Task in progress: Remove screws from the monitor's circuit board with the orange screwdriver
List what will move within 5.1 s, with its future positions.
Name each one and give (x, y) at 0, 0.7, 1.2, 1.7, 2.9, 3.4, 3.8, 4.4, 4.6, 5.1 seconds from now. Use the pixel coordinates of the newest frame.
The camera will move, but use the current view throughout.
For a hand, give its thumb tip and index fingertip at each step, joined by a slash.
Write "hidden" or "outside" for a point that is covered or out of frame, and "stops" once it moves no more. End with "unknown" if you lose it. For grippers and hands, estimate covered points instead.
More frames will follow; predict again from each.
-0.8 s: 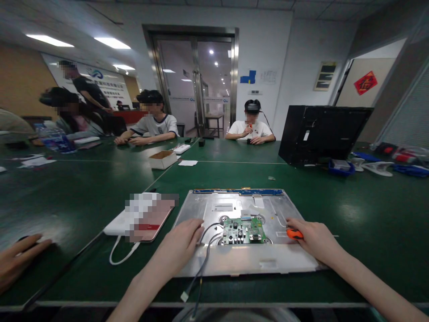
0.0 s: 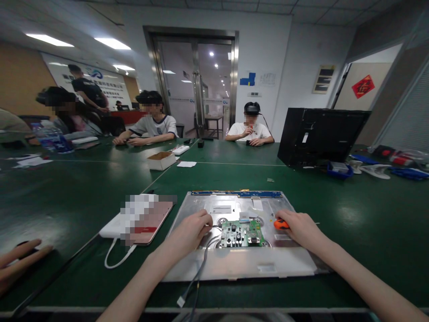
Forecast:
orange screwdriver: (282, 224) (281, 218) (276, 217) (276, 213) (254, 245) (258, 211) (259, 204) (259, 242) (258, 241) (260, 235)
green circuit board with cable: (242, 234) (242, 234) (242, 234) (242, 234) (236, 233) (237, 214) (238, 210) (237, 234) stops
left hand: (209, 225)/(211, 232) (231, 211)/(234, 215) (221, 211)/(222, 214) (210, 208)/(214, 212) (227, 244)/(229, 227) (227, 211)/(222, 224) (227, 203)/(221, 217) (225, 240)/(226, 224) (225, 245)/(228, 225) (225, 246)/(228, 224)
right hand: (288, 226)/(275, 220) (282, 220)/(268, 212) (278, 219)/(272, 219) (275, 215)/(273, 218) (252, 253)/(244, 235) (252, 212)/(247, 206) (247, 204)/(248, 204) (254, 253)/(244, 232) (252, 252)/(240, 225) (251, 248)/(244, 229)

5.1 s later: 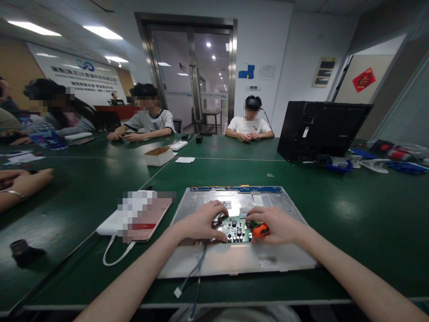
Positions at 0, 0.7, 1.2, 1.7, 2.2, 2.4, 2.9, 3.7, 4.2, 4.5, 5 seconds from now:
orange screwdriver: (261, 231) (285, 206) (288, 207) (281, 206) (281, 203) (279, 204) (275, 213) (282, 206) (264, 195) (246, 180) (250, 181)
left hand: (226, 242)/(228, 220) (197, 195)/(194, 193) (218, 190)/(217, 196) (211, 203)/(216, 204) (211, 205)/(213, 210) (222, 213)/(222, 217) (227, 214)/(228, 217) (226, 211)/(227, 213) (229, 217)/(226, 218) (227, 218)/(225, 218) (225, 217)/(227, 218)
right hand: (252, 243)/(244, 225) (282, 191)/(270, 198) (299, 187)/(272, 204) (288, 183)/(268, 205) (285, 181)/(268, 204) (286, 179)/(267, 203) (277, 188)/(267, 213) (285, 184)/(271, 206) (264, 173)/(254, 196) (237, 176)/(240, 180) (242, 180)/(254, 169)

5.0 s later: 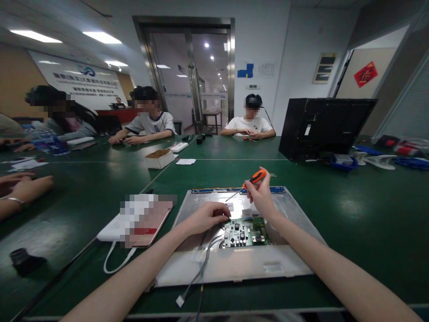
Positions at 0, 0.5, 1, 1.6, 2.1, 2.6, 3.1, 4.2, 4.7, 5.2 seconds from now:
orange screwdriver: (252, 182) (251, 182) (250, 182) (248, 180) (240, 187) (236, 190) (235, 191) (233, 190) (228, 191) (232, 192)
right hand: (244, 181)/(256, 170) (245, 181)/(255, 169) (243, 183)/(253, 169) (238, 186)/(250, 167) (233, 194)/(240, 170) (231, 198)/(232, 175) (230, 199)/(233, 174) (231, 199)/(237, 173) (232, 201)/(227, 176) (229, 201)/(233, 174)

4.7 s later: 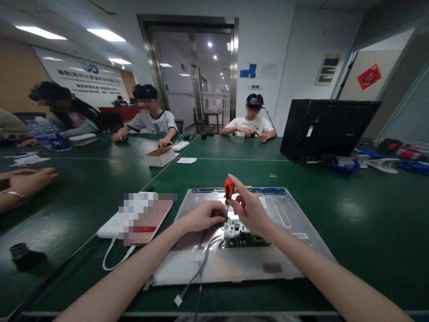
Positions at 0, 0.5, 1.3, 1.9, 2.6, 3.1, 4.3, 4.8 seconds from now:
right hand: (232, 201)/(228, 176) (229, 201)/(234, 174) (233, 201)/(234, 177) (232, 201)/(237, 174) (231, 201)/(235, 175) (234, 200)/(235, 174) (233, 201)/(233, 175) (230, 203)/(231, 179)

